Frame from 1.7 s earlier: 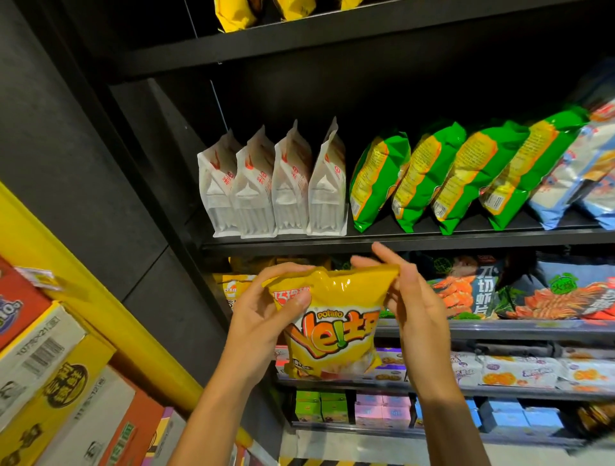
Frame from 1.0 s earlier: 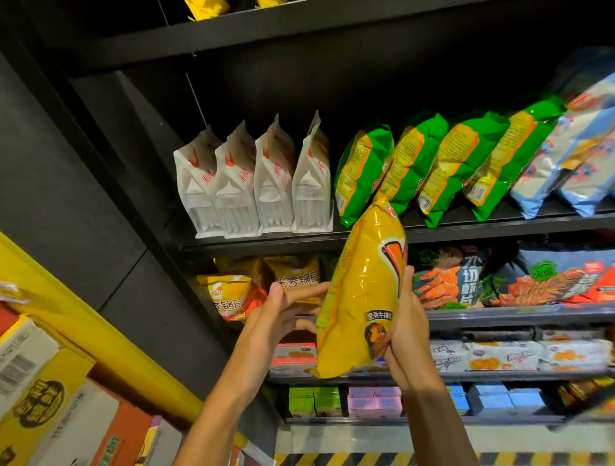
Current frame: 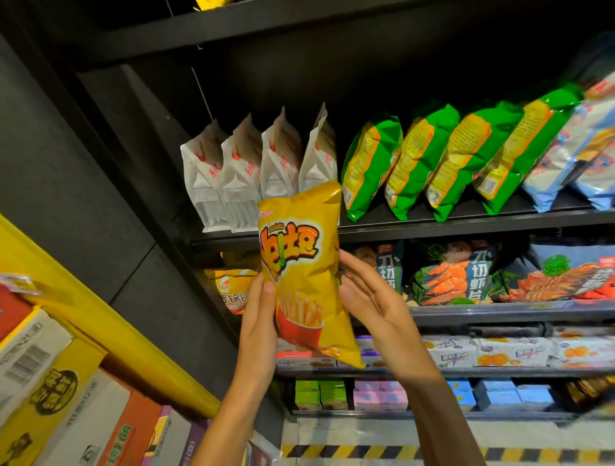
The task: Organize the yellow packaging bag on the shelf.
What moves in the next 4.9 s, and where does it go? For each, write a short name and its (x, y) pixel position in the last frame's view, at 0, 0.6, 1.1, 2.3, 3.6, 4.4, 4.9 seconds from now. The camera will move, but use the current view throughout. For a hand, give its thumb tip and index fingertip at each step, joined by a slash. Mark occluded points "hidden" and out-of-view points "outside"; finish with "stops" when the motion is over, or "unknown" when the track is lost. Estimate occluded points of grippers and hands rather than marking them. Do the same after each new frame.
yellow potato snack bag: (304, 272) (331, 294) (341, 316) (321, 305) outside outside outside
left hand: (274, 283)/(279, 265) (297, 299)/(301, 267) (304, 329)/(319, 287) (277, 310)/(303, 290) (148, 54)/outside outside outside
right hand: (331, 289)/(332, 254) (359, 325)/(387, 246) (372, 300)/(359, 285) (385, 292)/(339, 291) (205, 48)/outside outside outside

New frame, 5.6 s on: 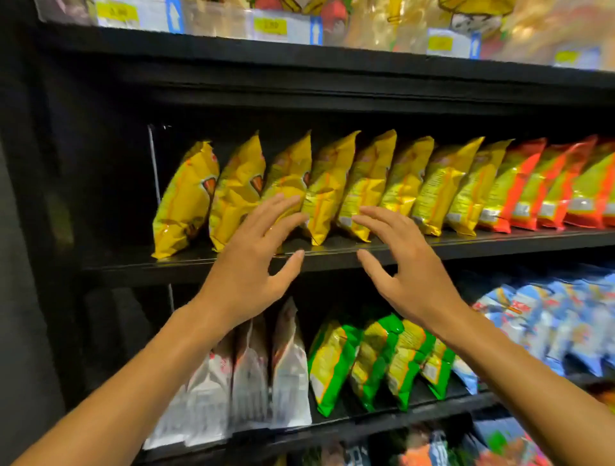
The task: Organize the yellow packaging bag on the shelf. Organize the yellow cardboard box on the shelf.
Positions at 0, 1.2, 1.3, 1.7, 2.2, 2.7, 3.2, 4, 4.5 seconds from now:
left hand: (303, 251)/(307, 214) outside outside outside outside outside outside outside outside
right hand: (360, 252)/(355, 218) outside outside outside outside outside outside outside outside

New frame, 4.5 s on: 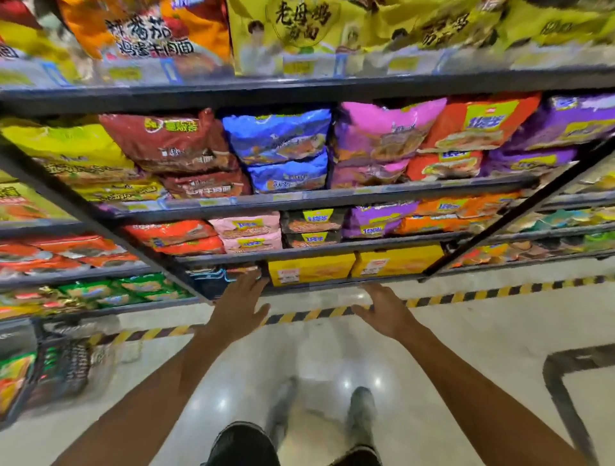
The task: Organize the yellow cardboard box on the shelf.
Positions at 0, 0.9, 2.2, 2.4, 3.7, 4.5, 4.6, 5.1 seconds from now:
yellow cardboard bread box: (311, 268) (311, 268) (320, 312) (322, 333) (316, 344) (314, 331) (314, 333) (312, 340)
left hand: (266, 308)/(263, 282) (290, 297)/(282, 278) (285, 334)/(278, 325) (281, 344)/(273, 335) (287, 370)/(268, 342) (285, 374)/(274, 350) (286, 373)/(274, 348) (276, 347)/(268, 341)
right hand: (353, 306)/(359, 286) (347, 286)/(355, 270) (352, 326)/(368, 309) (355, 332)/(369, 318) (345, 357)/(361, 331) (347, 368)/(357, 330) (347, 360)/(357, 329) (347, 337)/(354, 323)

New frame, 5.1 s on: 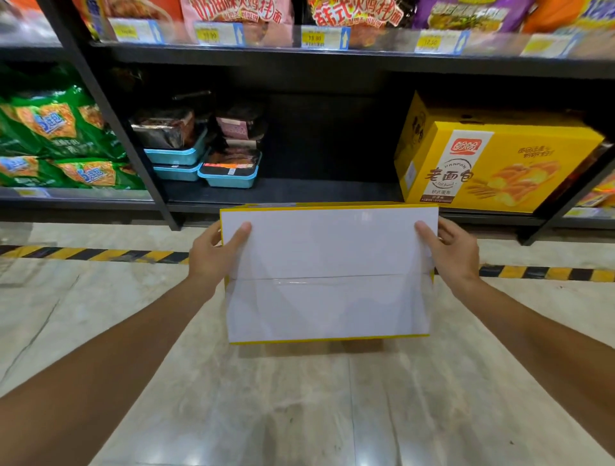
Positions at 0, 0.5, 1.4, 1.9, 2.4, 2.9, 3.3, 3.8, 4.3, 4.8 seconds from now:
yellow cardboard bread box: (329, 272) (328, 266) (332, 300) (331, 296) (326, 264) (327, 271) (327, 271) (322, 274) (283, 275) (195, 287)
left hand: (247, 225)/(236, 223) (266, 273)/(238, 218) (258, 261)/(250, 264) (264, 249)/(255, 252) (253, 286)/(240, 236) (263, 263)/(237, 234) (263, 275)/(235, 239) (267, 283)/(237, 239) (206, 297)/(186, 250) (184, 311)/(143, 292)
right hand: (415, 225)/(424, 219) (387, 273)/(422, 213) (416, 261)/(412, 274) (397, 249)/(402, 250) (395, 302)/(416, 238) (408, 270)/(414, 242) (397, 285)/(413, 242) (395, 272)/(408, 239) (345, 275)/(358, 241) (284, 276)/(278, 270)

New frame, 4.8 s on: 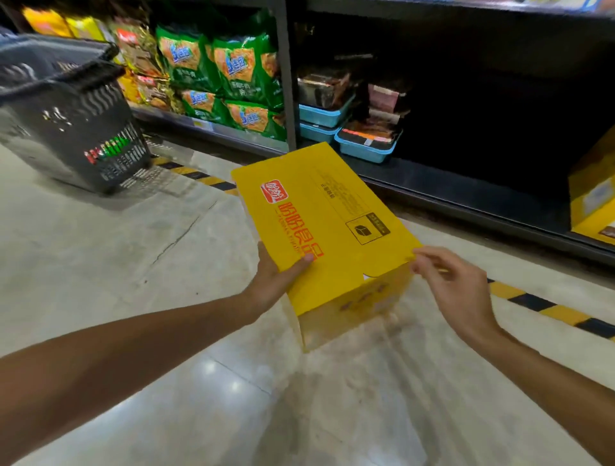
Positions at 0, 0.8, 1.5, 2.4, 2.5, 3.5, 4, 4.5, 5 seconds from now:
yellow cardboard bread box: (325, 240) (340, 248) (325, 220) (380, 254) (387, 258) (409, 273) (463, 302) (461, 306) (466, 310)
left hand: (310, 258)/(276, 230) (287, 270)/(273, 223) (252, 139)/(254, 135) (340, 271)/(327, 235) (370, 323)/(354, 276) (361, 262)/(359, 244) (415, 289)/(424, 269) (360, 244)/(369, 229) (374, 317)/(398, 260)
right hand: (418, 260)/(413, 252) (401, 252)/(420, 216) (390, 188)/(419, 140) (460, 249)/(474, 220) (475, 272)/(481, 246) (454, 373)/(449, 319) (540, 352)/(534, 299) (358, 374)/(389, 306) (488, 416)/(505, 352)

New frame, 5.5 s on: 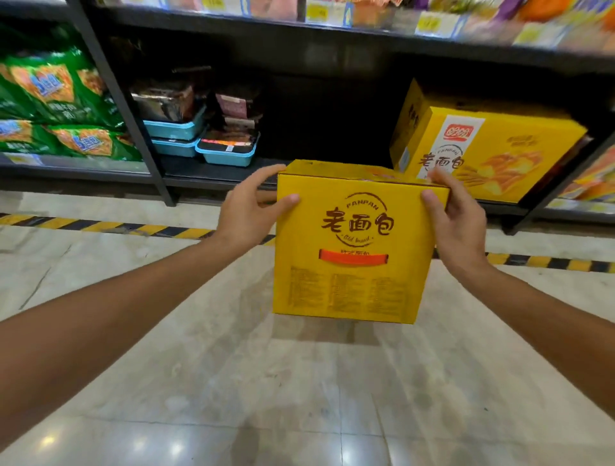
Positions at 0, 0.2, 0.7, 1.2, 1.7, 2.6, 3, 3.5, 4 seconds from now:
yellow cardboard bread box: (356, 242) (358, 228) (358, 227) (352, 230) (292, 250) (285, 247) (290, 241) stops
left hand: (294, 197)/(283, 164) (296, 182)/(289, 154) (288, 185)/(285, 153) (282, 188)/(281, 157) (207, 229)/(220, 232) (273, 304)/(214, 257) (219, 267)/(196, 230) (237, 269)/(197, 222) (231, 266)/(202, 218)
right hand: (427, 195)/(435, 174) (433, 166)/(438, 152) (439, 163)/(441, 143) (434, 174)/(443, 143) (323, 307)/(301, 240) (346, 214)/(358, 197) (356, 218)/(373, 227) (352, 260)/(376, 210) (353, 250)/(375, 212)

